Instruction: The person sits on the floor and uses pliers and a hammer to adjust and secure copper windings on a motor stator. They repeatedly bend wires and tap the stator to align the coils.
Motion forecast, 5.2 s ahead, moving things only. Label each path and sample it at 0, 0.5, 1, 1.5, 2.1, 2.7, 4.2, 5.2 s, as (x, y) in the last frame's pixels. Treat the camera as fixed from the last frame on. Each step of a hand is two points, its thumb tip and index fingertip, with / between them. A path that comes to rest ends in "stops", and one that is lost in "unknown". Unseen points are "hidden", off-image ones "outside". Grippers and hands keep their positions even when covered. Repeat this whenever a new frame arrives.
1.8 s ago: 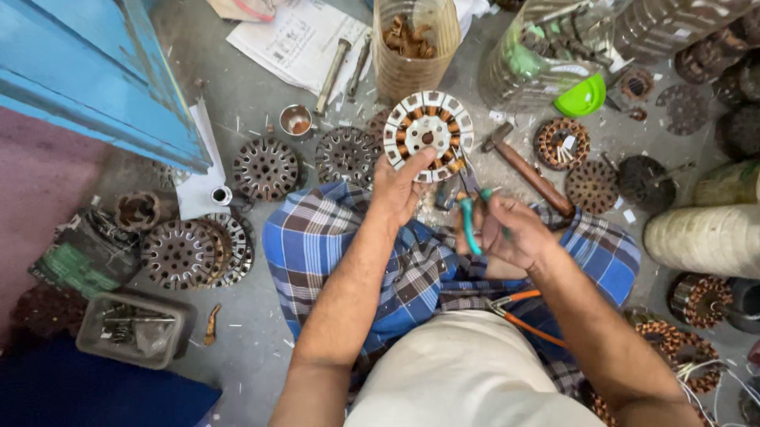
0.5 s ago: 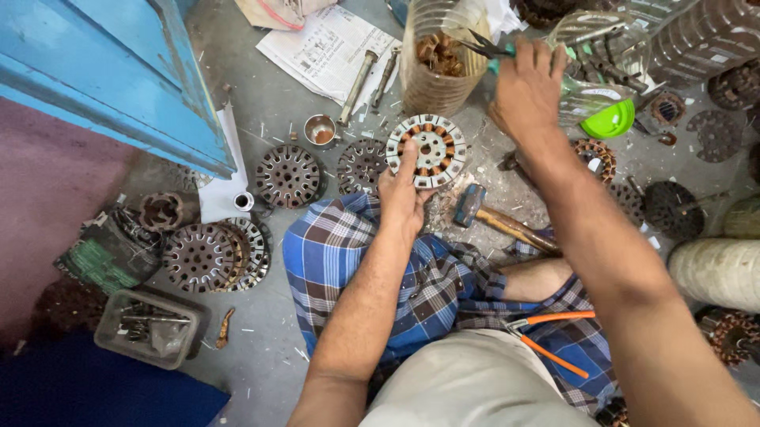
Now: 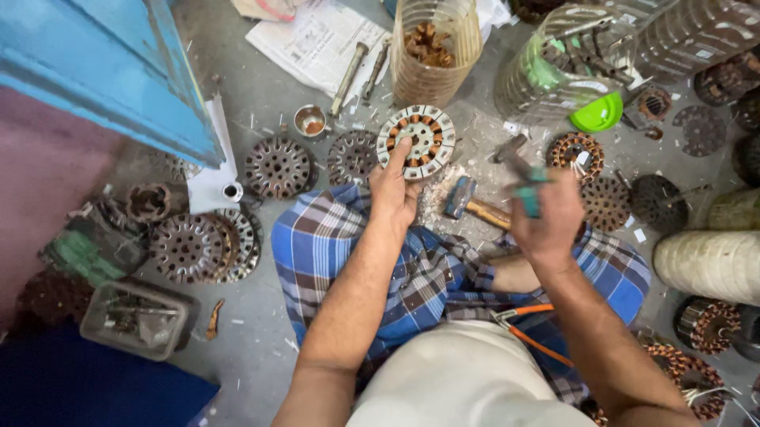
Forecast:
teal-handled pliers: (526, 184) (520, 192) (503, 206) (516, 205) (477, 197) (508, 205) (463, 208) (464, 211)
left hand: (406, 143)/(407, 138) (412, 149)/(409, 142) (421, 149)/(416, 141) (423, 153)/(418, 145) (426, 155)/(416, 144) (424, 158)/(416, 146) (419, 152)/(419, 144) (417, 153)/(415, 143)
right hand: (502, 191)/(518, 177) (495, 193)/(516, 191) (487, 206)/(502, 202) (494, 210)/(507, 205) (488, 211)/(504, 208) (492, 210)/(512, 208) (454, 219)/(455, 209) (458, 226)/(467, 233)

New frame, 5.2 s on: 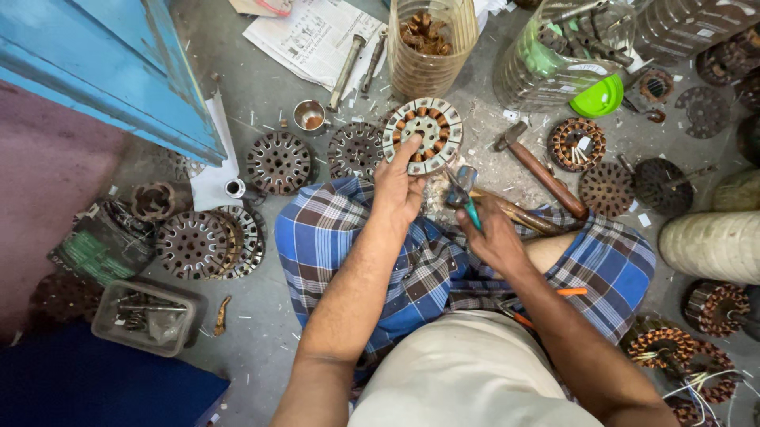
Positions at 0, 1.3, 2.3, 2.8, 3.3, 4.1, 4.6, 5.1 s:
white stator with copper windings: (423, 135) (429, 140) (426, 125) (460, 184) (473, 205) (486, 217) (489, 228) (491, 231)
teal-handled pliers: (464, 199) (464, 210) (481, 254) (481, 254) (481, 254) hidden hidden hidden
orange-handled wire cutters: (527, 311) (527, 311) (524, 274) (592, 312) (532, 282) (529, 289) (532, 298) (523, 301)
left hand: (416, 141)/(414, 131) (425, 146)/(421, 136) (423, 135)/(408, 113) (450, 188)/(449, 165) (469, 208)/(473, 187) (485, 227)/(485, 200) (486, 239)/(487, 210) (491, 245)/(494, 213)
right hand: (459, 214)/(469, 222) (455, 216)/(465, 217) (531, 301)/(537, 271) (590, 335)/(576, 302) (546, 299)/(510, 283) (542, 297)/(513, 292) (542, 307)/(513, 302) (522, 307)/(509, 314)

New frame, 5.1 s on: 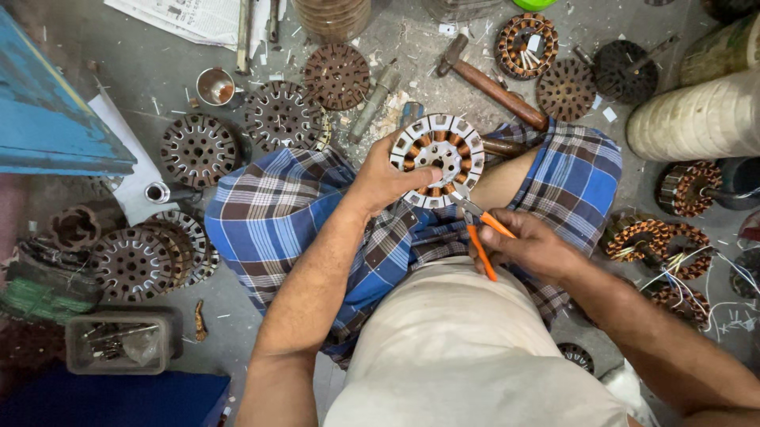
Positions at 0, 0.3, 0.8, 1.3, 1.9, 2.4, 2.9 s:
white stator with copper windings: (437, 160) (439, 166) (434, 157) (435, 152) (440, 165) (451, 191) (447, 184)
orange-handled wire cutters: (480, 228) (478, 234) (474, 213) (514, 223) (512, 226) (506, 238) (496, 236)
left hand: (438, 176)/(437, 139) (440, 180)/(438, 145) (436, 168)/(432, 135) (431, 164)/(428, 130) (436, 175)/(437, 141) (448, 201)/(453, 163) (446, 192)/(447, 161)
right hand: (483, 232)/(473, 241) (482, 228)/(467, 249) (462, 229)/(466, 240) (511, 243)/(500, 241) (516, 234)/(500, 236) (505, 242)/(501, 252) (497, 239)/(492, 253)

